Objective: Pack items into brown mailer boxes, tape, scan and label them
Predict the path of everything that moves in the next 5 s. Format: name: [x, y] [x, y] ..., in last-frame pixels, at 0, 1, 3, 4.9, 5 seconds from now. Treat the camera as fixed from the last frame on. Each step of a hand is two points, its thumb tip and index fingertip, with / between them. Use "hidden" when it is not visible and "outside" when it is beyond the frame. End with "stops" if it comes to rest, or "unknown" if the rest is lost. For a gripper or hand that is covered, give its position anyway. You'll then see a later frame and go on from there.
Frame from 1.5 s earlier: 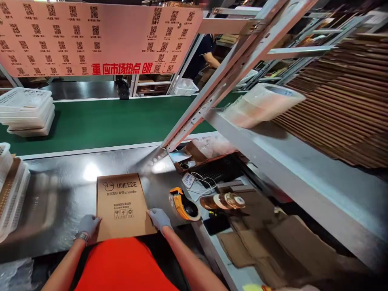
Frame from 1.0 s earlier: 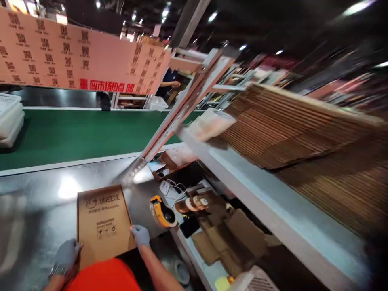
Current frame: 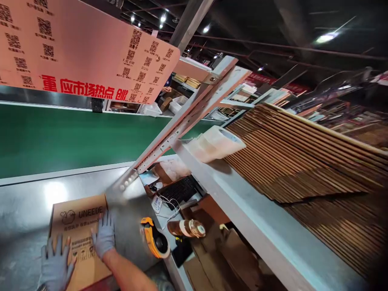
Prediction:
left hand: [71, 258]/[67, 239] [69, 273]/[66, 246] unknown
right hand: [91, 230]/[100, 215] [117, 253]/[116, 244] unknown

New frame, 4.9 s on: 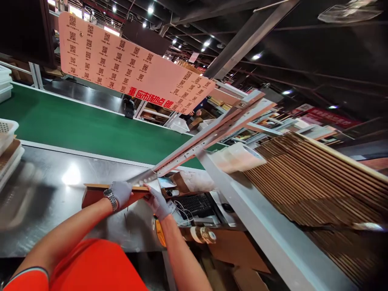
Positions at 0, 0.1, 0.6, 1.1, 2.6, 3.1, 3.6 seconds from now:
brown UNEEDE mailer box: [114, 196] [115, 195] [120, 196] [121, 196] [117, 194] [111, 195] [105, 195]
yellow tape dispenser: [159, 231] [159, 231] [159, 231] [159, 231] [159, 231] [159, 231] [167, 228]
left hand: [132, 193]/[128, 191] [133, 193]/[128, 190] [81, 184]/[80, 189] [84, 180]/[82, 188] [91, 180]/[91, 182] [104, 190]/[111, 176] [91, 196]/[104, 190]

